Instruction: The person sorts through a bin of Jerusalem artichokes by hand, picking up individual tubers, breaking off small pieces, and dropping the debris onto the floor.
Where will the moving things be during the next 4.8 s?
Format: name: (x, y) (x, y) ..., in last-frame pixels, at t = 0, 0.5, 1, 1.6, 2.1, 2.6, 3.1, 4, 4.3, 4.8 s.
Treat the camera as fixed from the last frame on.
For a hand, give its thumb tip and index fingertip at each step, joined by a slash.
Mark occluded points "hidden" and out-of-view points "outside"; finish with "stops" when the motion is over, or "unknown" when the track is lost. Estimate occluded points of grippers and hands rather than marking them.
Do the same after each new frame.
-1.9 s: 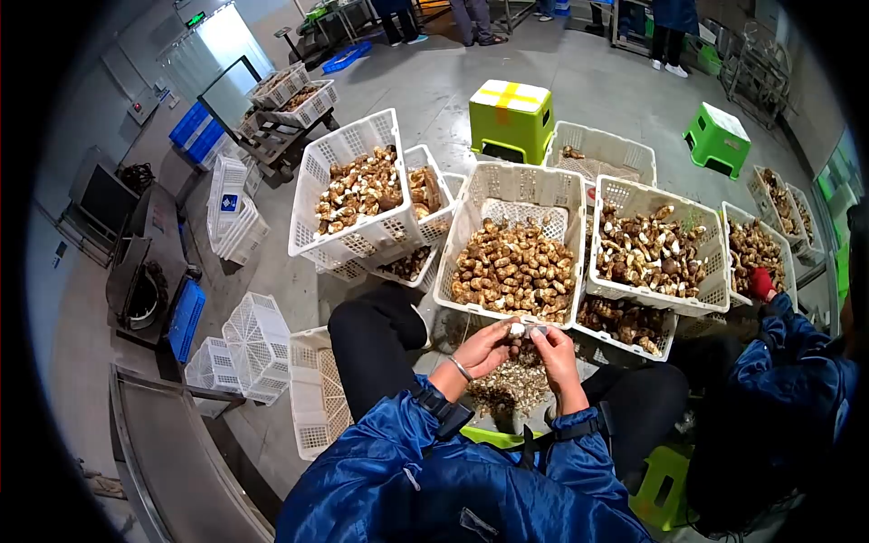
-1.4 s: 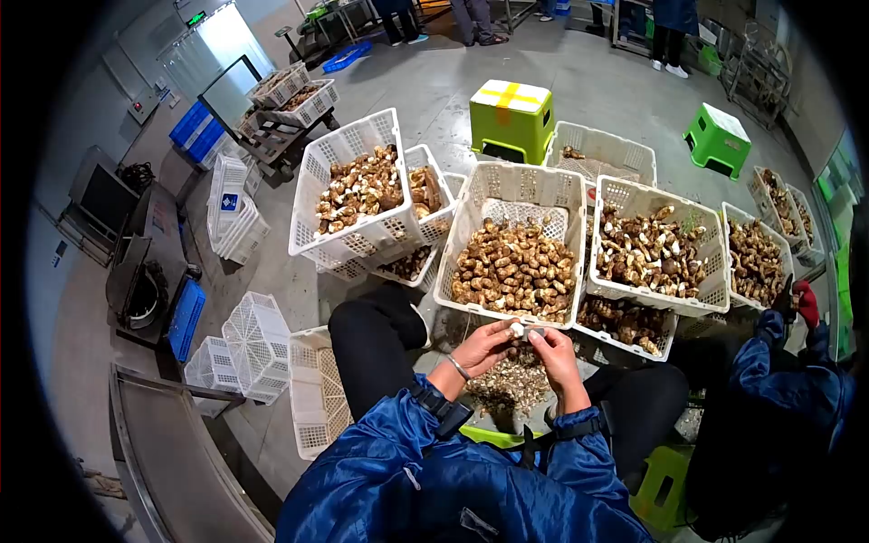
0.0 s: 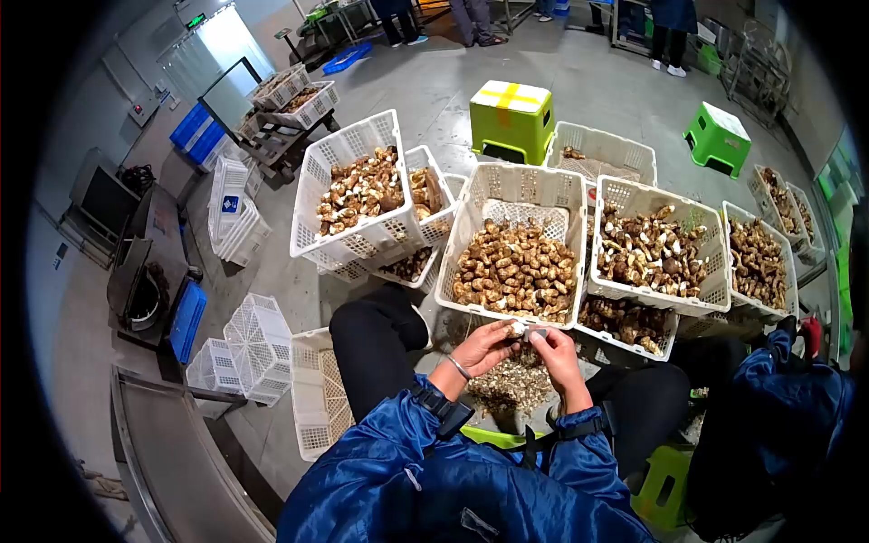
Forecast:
brown and white tuber: (517, 329) (518, 328) (518, 327) (518, 326) (495, 305) hidden hidden hidden hidden hidden
left hand: (508, 328)/(518, 321) (506, 327)/(518, 321) (506, 328)/(517, 319) (508, 326)/(517, 320) (486, 302)/(492, 298) (474, 253)/(475, 252) (490, 267)/(492, 258) (515, 331)/(516, 318) stops

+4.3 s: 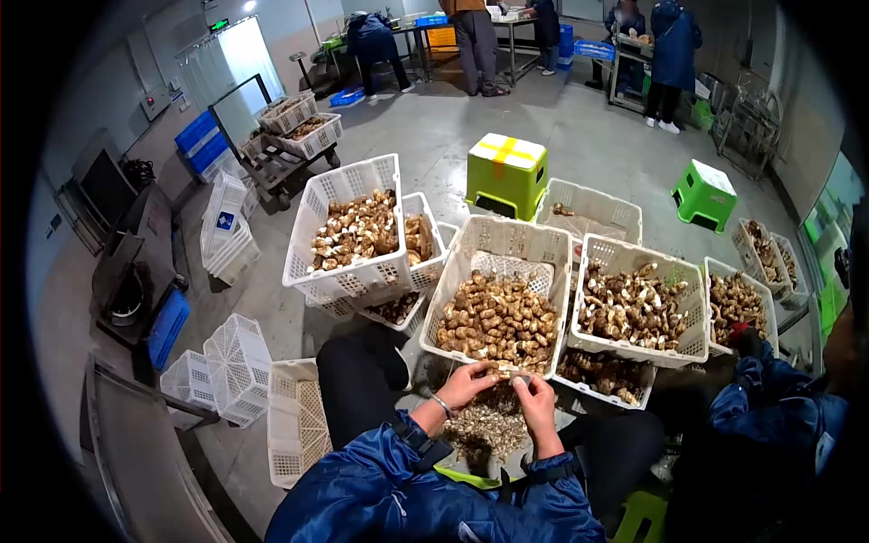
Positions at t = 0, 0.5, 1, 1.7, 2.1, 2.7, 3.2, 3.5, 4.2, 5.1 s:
right hand: (517, 380)/(514, 380) (515, 382)/(513, 375) (520, 381)/(518, 378) (536, 376)/(536, 375) (514, 378)/(515, 369) (522, 376)/(520, 372) (516, 378)/(517, 376) (520, 378)/(519, 374) (515, 380)/(516, 379) (516, 376)/(513, 378)

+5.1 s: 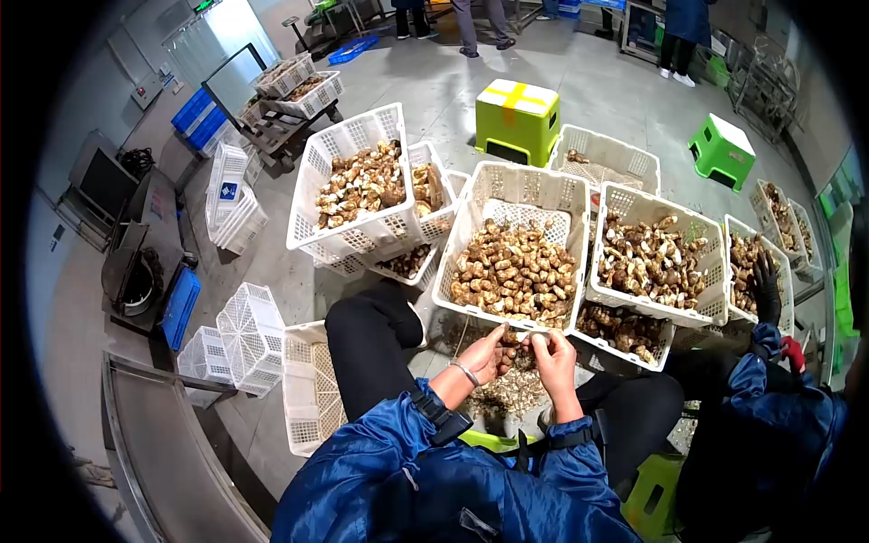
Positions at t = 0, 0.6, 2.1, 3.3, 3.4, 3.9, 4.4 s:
brown and white tuber: (516, 335) (483, 294) hidden hidden hidden hidden hidden
left hand: (503, 323)/(515, 340) (475, 288)/(482, 289) (508, 271)/(509, 272) (517, 340)/(517, 329) stops

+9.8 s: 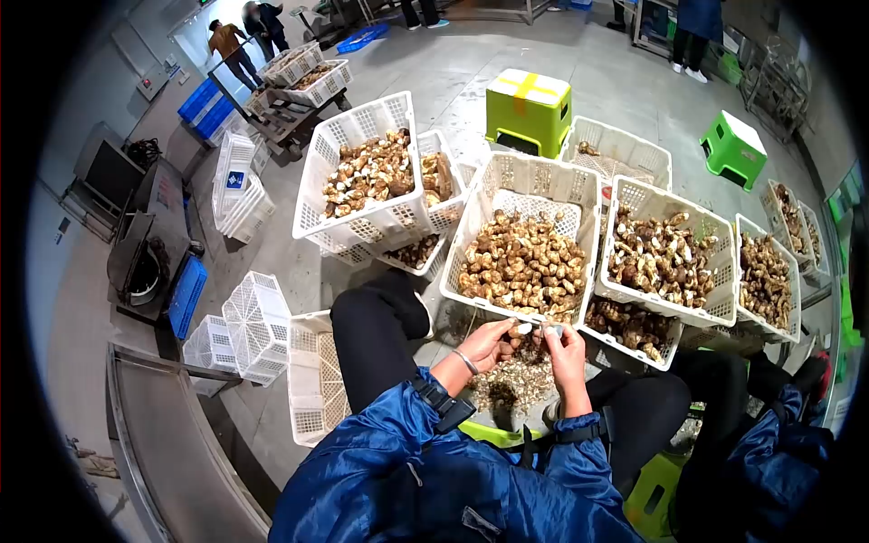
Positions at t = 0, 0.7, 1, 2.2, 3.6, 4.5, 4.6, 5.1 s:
left hand: (511, 318)/(521, 327) (504, 276)/(499, 267) (500, 288)/(499, 285) (518, 327)/(521, 306) (521, 335)/(523, 309) stops

